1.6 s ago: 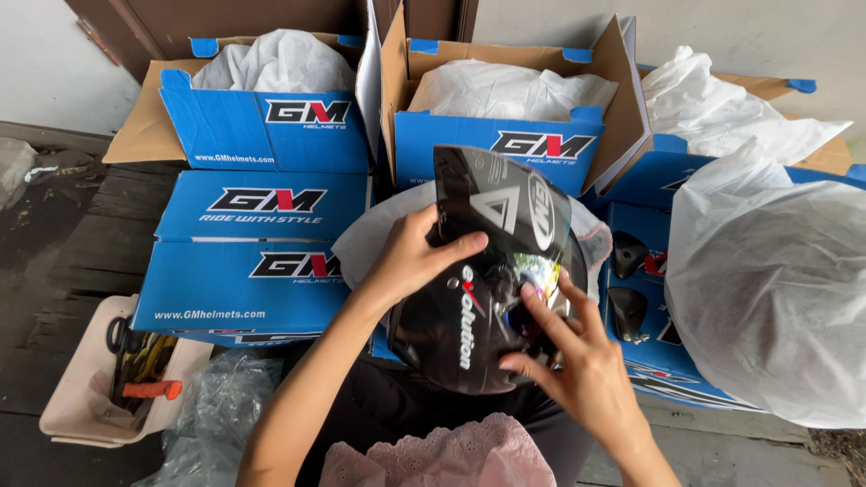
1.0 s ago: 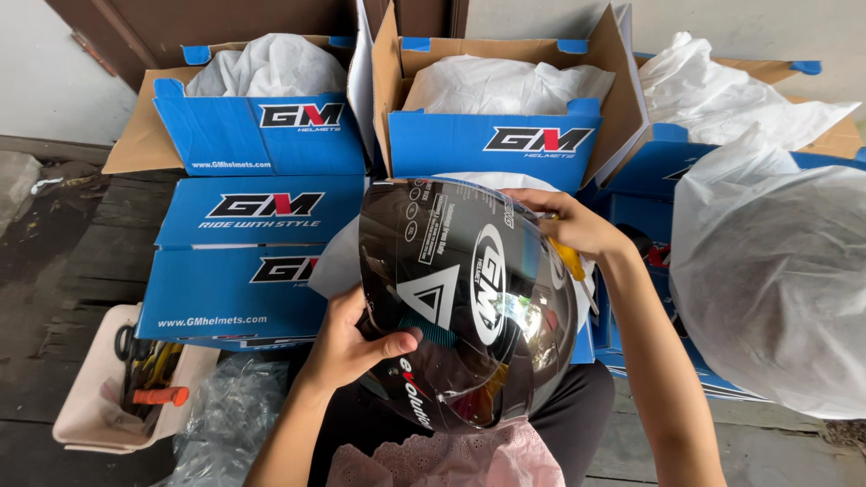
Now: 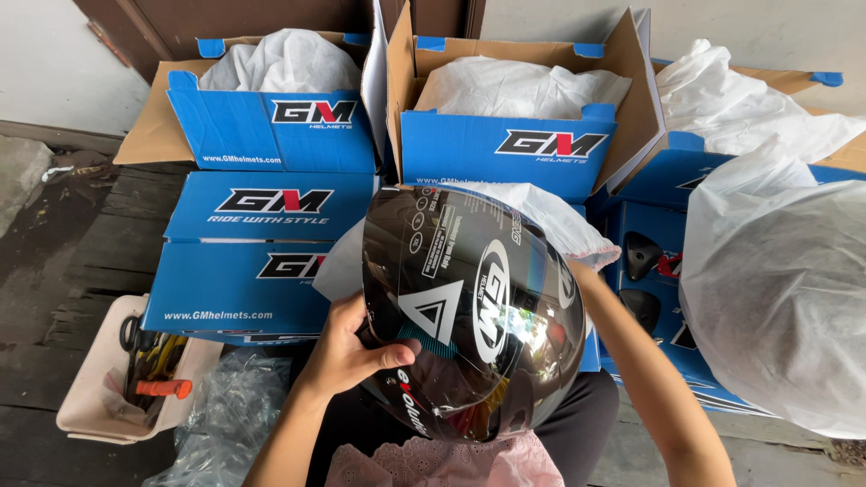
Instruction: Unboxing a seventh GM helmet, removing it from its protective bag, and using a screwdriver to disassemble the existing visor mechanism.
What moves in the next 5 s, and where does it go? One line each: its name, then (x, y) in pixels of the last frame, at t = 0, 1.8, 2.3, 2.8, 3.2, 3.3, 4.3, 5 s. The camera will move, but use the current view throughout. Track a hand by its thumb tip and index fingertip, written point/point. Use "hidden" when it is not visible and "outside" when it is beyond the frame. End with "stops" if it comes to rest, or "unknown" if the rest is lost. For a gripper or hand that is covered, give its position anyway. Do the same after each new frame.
glossy black GM helmet with visor: (472, 311) (478, 310) (497, 290) (491, 288) (483, 290) (486, 286) (485, 277) (487, 279)
yellow-handled screwdriver: hidden (592, 277) (623, 300) (595, 331) (586, 334) (590, 328) (585, 313) (582, 315)
left hand: (433, 360)/(410, 332) (431, 377)/(423, 329) (492, 266)/(493, 231) (479, 256)/(464, 219) (470, 257)/(453, 219) (475, 254)/(454, 222) (472, 238)/(436, 191) (473, 241)/(438, 189)
right hand: (555, 277)/(533, 275) (532, 267)/(523, 258) (564, 311)/(570, 247) (535, 356)/(566, 257) (529, 355)/(558, 256) (531, 351)/(560, 251) (530, 331)/(557, 238) (530, 333)/(555, 242)

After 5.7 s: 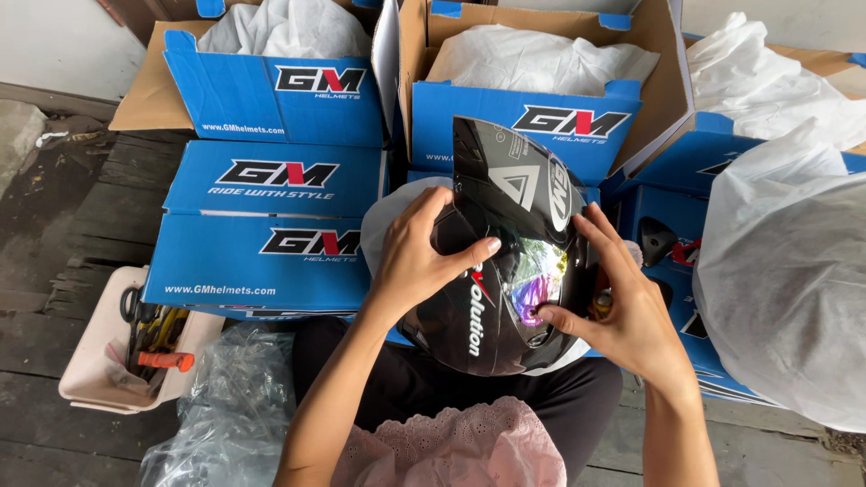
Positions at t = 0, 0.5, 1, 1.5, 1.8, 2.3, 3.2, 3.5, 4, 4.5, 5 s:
glossy black GM helmet with visor: (498, 257) (505, 253) (505, 248) (501, 250) (503, 250) (507, 250) (516, 250) (505, 250) (509, 245) (502, 243) (504, 236)
yellow-handled screwdriver: (602, 303) (600, 290) (598, 290) (595, 290) (593, 287) (599, 282) (670, 308) (688, 315) (601, 309) (596, 293) (640, 213)
black visor side cover: (656, 239) (656, 239) (656, 239) (656, 239) (656, 239) (656, 239) (657, 237) (678, 231) (547, 275) (538, 275) (540, 270)
left hand: (493, 250)/(456, 222) (497, 245)/(498, 206) (518, 255)/(523, 223) (516, 273)/(532, 259) (509, 269)/(533, 265) (501, 269)/(529, 262) (509, 278)/(539, 259) (522, 303)/(536, 261) (545, 347)/(539, 235) (557, 331)/(544, 236) (552, 325)/(544, 234)
right hand: (543, 325)/(579, 226) (546, 313)/(574, 223) (542, 309)/(573, 213) (540, 308)/(570, 211) (538, 301)/(567, 211) (546, 294)/(586, 211) (644, 244)/(693, 237) (667, 255)/(673, 262) (549, 311)/(558, 293) (544, 309)/(561, 243) (557, 192)/(553, 125)

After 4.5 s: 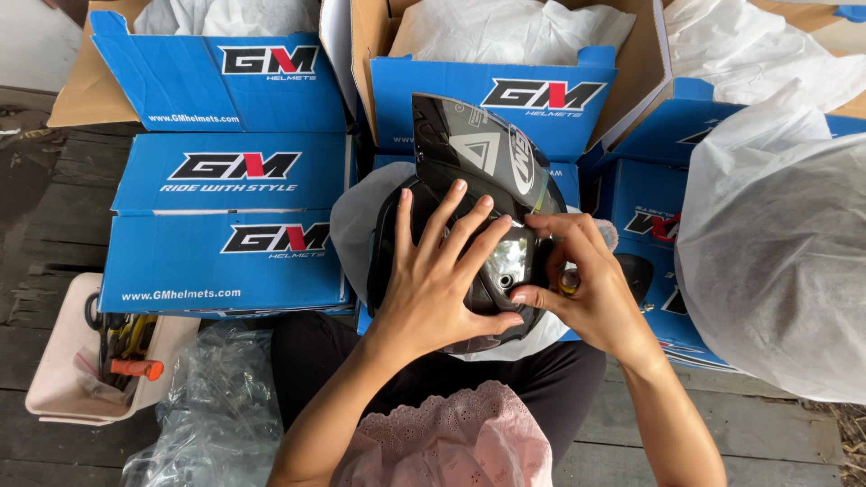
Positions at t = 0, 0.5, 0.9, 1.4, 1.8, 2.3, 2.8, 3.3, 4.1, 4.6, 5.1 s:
glossy black GM helmet with visor: (467, 234) (470, 226) (467, 226) (466, 235) (456, 229) (451, 245) (448, 246) (455, 242) (457, 247) stops
yellow-handled screwdriver: (568, 281) (613, 193) (599, 222) (600, 233) (602, 241) (603, 250) (546, 304) (547, 308) (550, 316) (552, 316) (549, 326)
black visor side cover: (509, 265) (510, 261) (507, 271) (501, 276) (485, 255) (496, 260) (485, 267) (489, 264) (489, 274) (487, 278) (488, 289)
left hand: (528, 324)/(510, 225) (524, 317)/(510, 223) (519, 328)/(508, 234) (516, 331)/(499, 240) (502, 322)/(479, 214) (511, 326)/(498, 215) (501, 339)/(487, 216) (479, 178)/(422, 173) (482, 219)/(412, 188) (479, 224)/(411, 191) (482, 237)/(410, 195)
right hand: (515, 301)/(531, 230) (525, 175)/(520, 100) (531, 180)/(520, 144) (521, 181)/(514, 204) (512, 206)/(502, 217) (557, 186)/(547, 176) (495, 329)/(500, 231) (492, 332)/(503, 233) (494, 341)/(504, 246) (495, 345)/(504, 252) (494, 356)/(503, 265)

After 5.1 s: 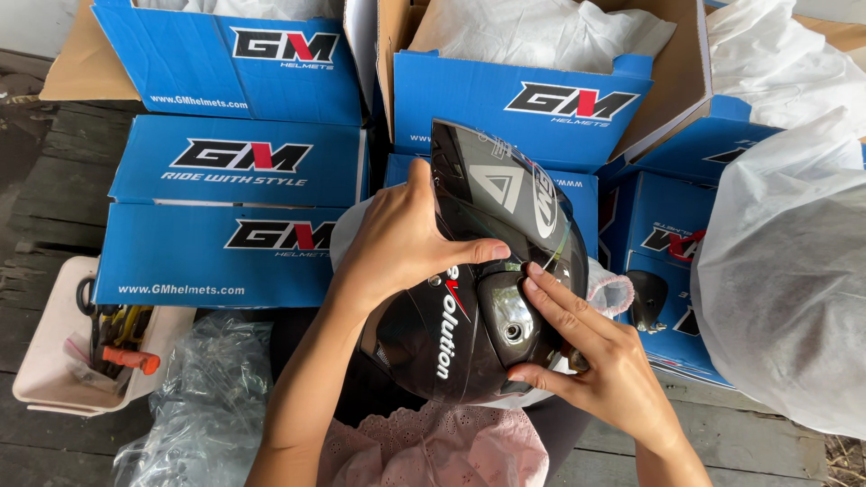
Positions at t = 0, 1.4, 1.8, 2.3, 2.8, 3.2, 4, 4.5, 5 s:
glossy black GM helmet with visor: (476, 271) (497, 269) (496, 268) (475, 267) stops
yellow-handled screwdriver: (575, 360) hidden hidden (626, 344) (587, 313) (591, 334) (594, 329) (666, 325) (633, 324)
black visor side cover: (510, 314) (522, 293) (523, 293) (513, 296) (506, 300) (507, 300) (516, 298) stops
small silver screw: hidden (650, 326) (664, 324) (555, 310) (518, 301) (520, 300) (523, 299) (528, 331) (530, 337)
left hand: (510, 262)/(433, 210) (534, 333)/(529, 294) (535, 333)/(529, 292) (535, 339)/(526, 295) (536, 340)/(528, 289) (539, 340)/(529, 279) (539, 337)/(533, 270) stops
right hand: (513, 385)/(531, 294) (649, 344)/(660, 332) (659, 344)/(658, 344) (574, 333)/(556, 313) (532, 312)/(516, 304) (528, 311)/(521, 303) (531, 298)/(541, 289) outside (782, 269)/(818, 240)

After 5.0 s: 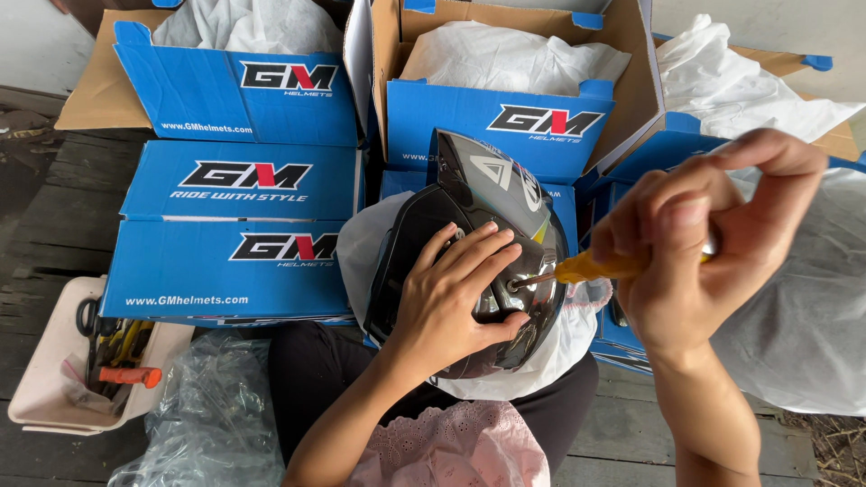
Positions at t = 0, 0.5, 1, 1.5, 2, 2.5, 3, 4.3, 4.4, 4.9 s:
yellow-handled screwdriver: (593, 266) (591, 270) (602, 262) (599, 273) (602, 277) (611, 265) (604, 284) (615, 271) stops
right hand: (689, 206)/(717, 189) (602, 300)/(610, 250) (593, 290)/(641, 230) (622, 305)/(639, 273) (576, 279)/(637, 268) (574, 251)/(661, 263) (569, 310)/(620, 275) (596, 293)/(635, 244) (578, 279)/(656, 263) (595, 303)/(640, 258)

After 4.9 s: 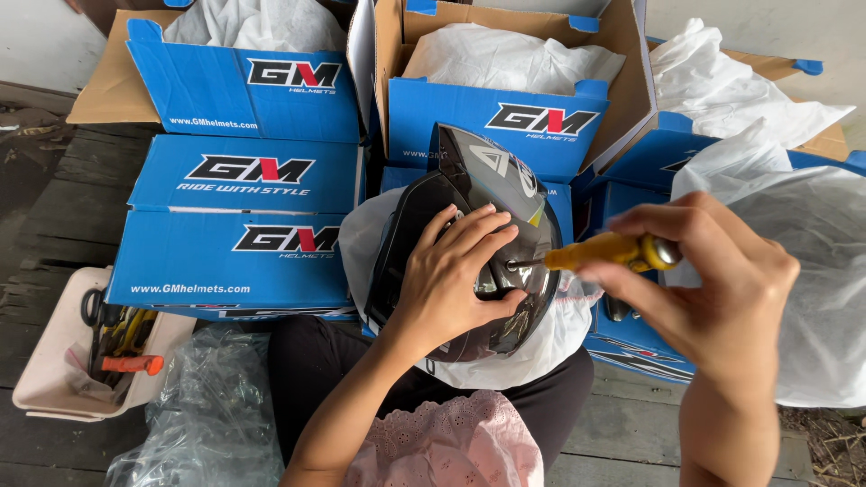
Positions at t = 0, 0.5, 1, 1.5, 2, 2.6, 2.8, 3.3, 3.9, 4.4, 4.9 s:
left hand: (525, 296)/(518, 241) (526, 297)/(517, 241) (526, 298)/(516, 242) (524, 297)/(518, 241) (525, 299)/(517, 241) (525, 298)/(516, 241) (530, 305)/(517, 241) (530, 313)/(517, 242) stops
right hand: (581, 280)/(624, 238) (597, 300)/(606, 244) (619, 284)/(610, 224) (626, 283)/(602, 231) (628, 276)/(596, 223) (606, 267)/(611, 226) (601, 286)/(608, 226) (626, 264)/(600, 212) (608, 273)/(600, 227) (610, 292)/(590, 243) (620, 262)/(597, 226)

